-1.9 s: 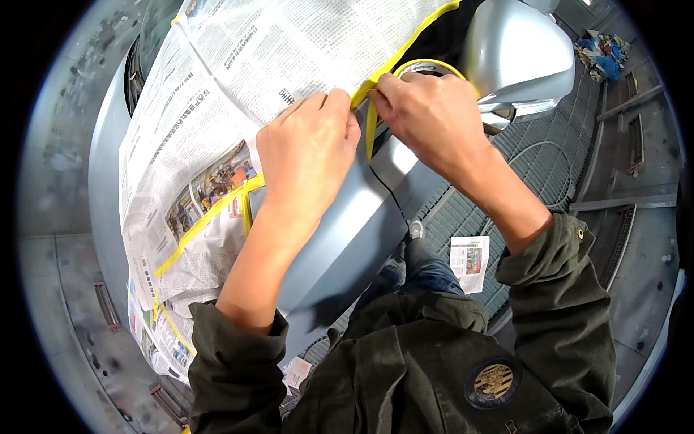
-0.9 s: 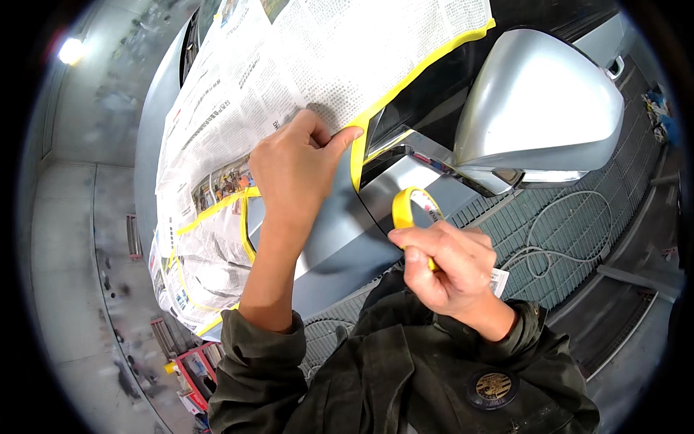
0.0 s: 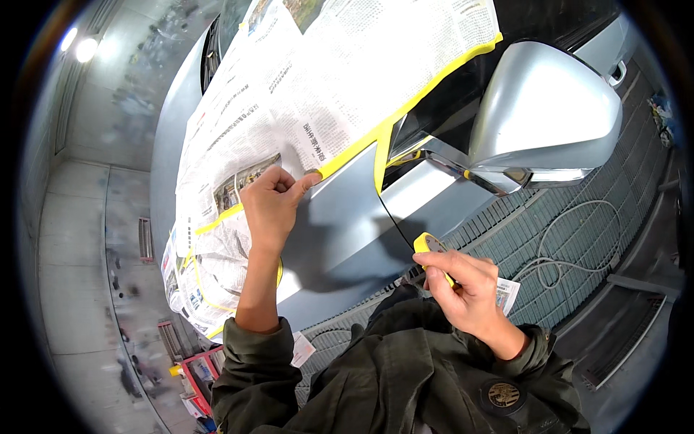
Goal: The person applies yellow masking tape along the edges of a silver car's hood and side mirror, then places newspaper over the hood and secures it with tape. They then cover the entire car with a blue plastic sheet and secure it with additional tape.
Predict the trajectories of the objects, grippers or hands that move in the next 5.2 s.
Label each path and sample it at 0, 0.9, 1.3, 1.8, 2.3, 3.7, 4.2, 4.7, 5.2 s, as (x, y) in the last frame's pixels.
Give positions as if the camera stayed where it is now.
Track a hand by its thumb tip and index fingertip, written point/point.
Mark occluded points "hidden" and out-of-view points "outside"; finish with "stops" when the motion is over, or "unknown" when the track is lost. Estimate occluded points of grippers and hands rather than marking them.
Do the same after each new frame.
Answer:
yellow masking tape roll: (434, 256) (392, 264) (372, 266) (367, 267) (361, 261) (271, 152) stops
left hand: (314, 176)/(289, 192) (292, 191)/(288, 182) (275, 212)/(278, 191) (271, 217)/(274, 195) (299, 259)/(294, 244) (295, 243)/(291, 247) (292, 245)/(287, 249) (295, 244)/(290, 249) (288, 242)/(286, 253)
right hand: (429, 267)/(421, 255) (396, 276)/(386, 267) (379, 280)/(369, 272) (375, 281)/(363, 273) (367, 275)/(353, 252) (295, 172)/(277, 176) stops

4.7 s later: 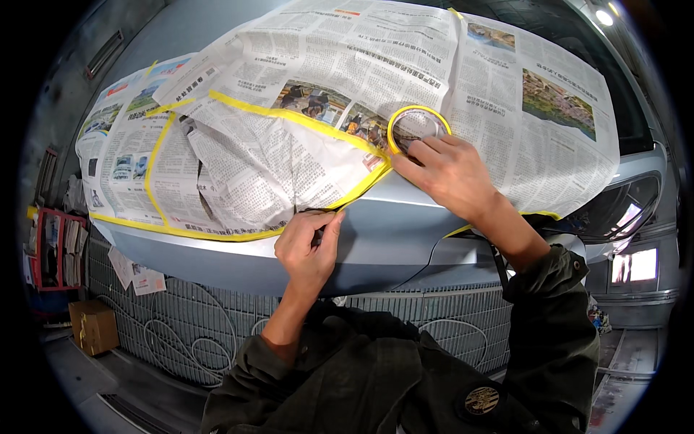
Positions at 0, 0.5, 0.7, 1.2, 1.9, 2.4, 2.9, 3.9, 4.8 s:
yellow masking tape roll: (419, 132) (414, 128) (415, 128) (418, 130) (456, 146) (409, 210) (396, 205) (415, 153) (418, 129)
left hand: (339, 216)/(330, 217) (337, 209)/(325, 218) (330, 212)/(311, 222) (361, 186)/(352, 185) (374, 174)/(346, 165) (340, 238)/(325, 229) (343, 229)/(336, 226) (329, 213)/(322, 212) (356, 199)/(360, 187)
right hand: (415, 168)/(406, 159) (409, 162)/(397, 152) (402, 162)/(400, 155) (391, 160)/(402, 162) (468, 133)/(459, 129) (412, 217)/(400, 183) (403, 241)/(374, 216) (403, 179)/(387, 159) (399, 119)/(396, 116)

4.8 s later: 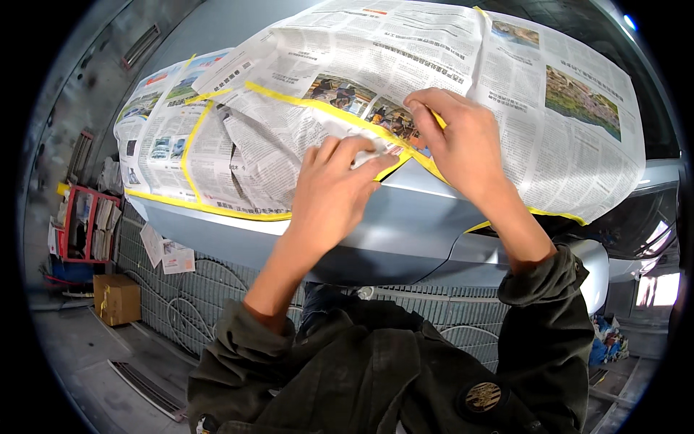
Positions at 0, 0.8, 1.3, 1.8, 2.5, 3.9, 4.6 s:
yellow masking tape roll: (436, 119) (445, 158) (431, 207) (417, 262) (404, 270) (488, 256) (531, 237)
left hand: (377, 186)/(381, 174) (365, 199)/(361, 151) (287, 213)/(238, 181) (291, 218)/(285, 212) (322, 213)/(319, 215) (435, 215)/(435, 211) (442, 183)/(439, 180)
right hand: (417, 109)/(415, 107) (435, 149)/(427, 144) (426, 209)/(415, 195) (414, 270)/(403, 252) (397, 277)/(393, 258) (471, 275)/(481, 249) (511, 217)/(514, 222)

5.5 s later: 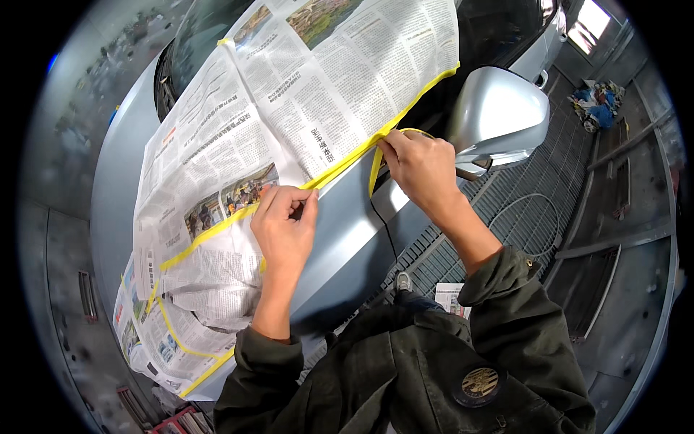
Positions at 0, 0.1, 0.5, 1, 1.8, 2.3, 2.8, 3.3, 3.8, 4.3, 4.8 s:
yellow masking tape roll: (412, 141) (412, 141) (407, 139) hidden hidden (409, 137) (414, 144) (430, 200) (414, 224) (396, 246) (418, 245)
left hand: (313, 196)/(307, 199) (312, 196)/(306, 199) (305, 200)/(298, 201) (302, 195)/(295, 196) (331, 171)/(315, 164) (365, 153)/(362, 141) (364, 151)/(358, 143) (346, 152)/(330, 149) (368, 149)/(343, 130) (366, 141)/(335, 144) (404, 132)/(401, 106)
right hand: (384, 145)/(395, 147) (383, 144)/(399, 151) (383, 147)/(395, 147) (393, 152)/(390, 147) (379, 148)/(391, 146) (385, 152)/(396, 152) (417, 147)/(411, 145) (431, 215)/(430, 211) (414, 235)/(414, 232) (398, 256)/(393, 255) (421, 255)/(410, 244)

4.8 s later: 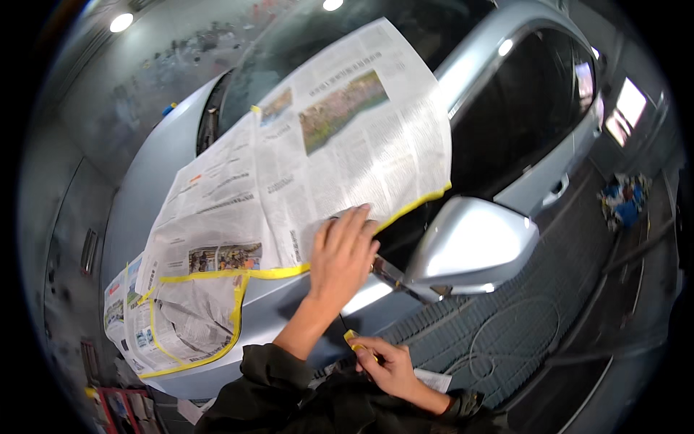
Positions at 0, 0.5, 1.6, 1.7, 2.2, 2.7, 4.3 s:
yellow masking tape roll: (358, 344) (351, 348) outside outside outside (119, 406) (92, 246)
left hand: (374, 246)/(372, 225) (314, 300)/(296, 273) outside outside outside (119, 408)/(122, 408) (87, 247)/(94, 242)
right hand: (358, 352)/(351, 341) (353, 349)/(345, 343) outside/(208, 432) outside outside (115, 409)/(109, 402) (89, 253)/(89, 253)

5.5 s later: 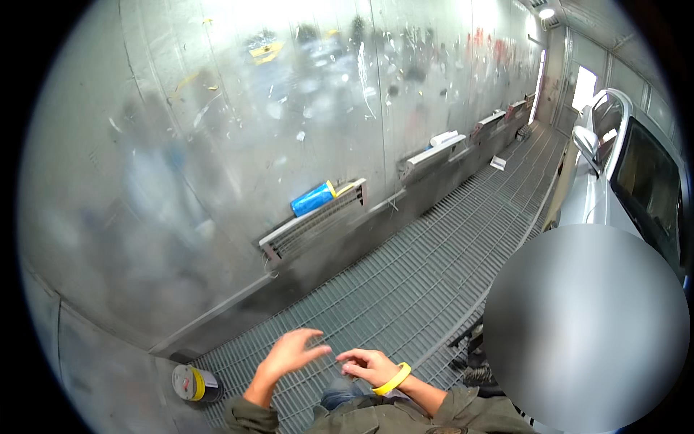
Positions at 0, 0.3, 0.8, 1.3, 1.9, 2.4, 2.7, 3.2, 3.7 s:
yellow masking tape roll: (393, 379) (423, 349) (384, 359) (352, 383) outside hidden hidden hidden hidden
blue plastic sheeting roll with yellow edge: (313, 199) (313, 199) (329, 196) (349, 296) outside outside hidden hidden hidden
left hand: (327, 350)/(319, 334) (313, 256)/(305, 244) (326, 201)/(323, 188) (350, 216)/(358, 197) outside unknown
right hand: (345, 367)/(337, 359) (394, 321)/(391, 315) (389, 321)/(389, 320) (373, 351)/(377, 348) outside unknown

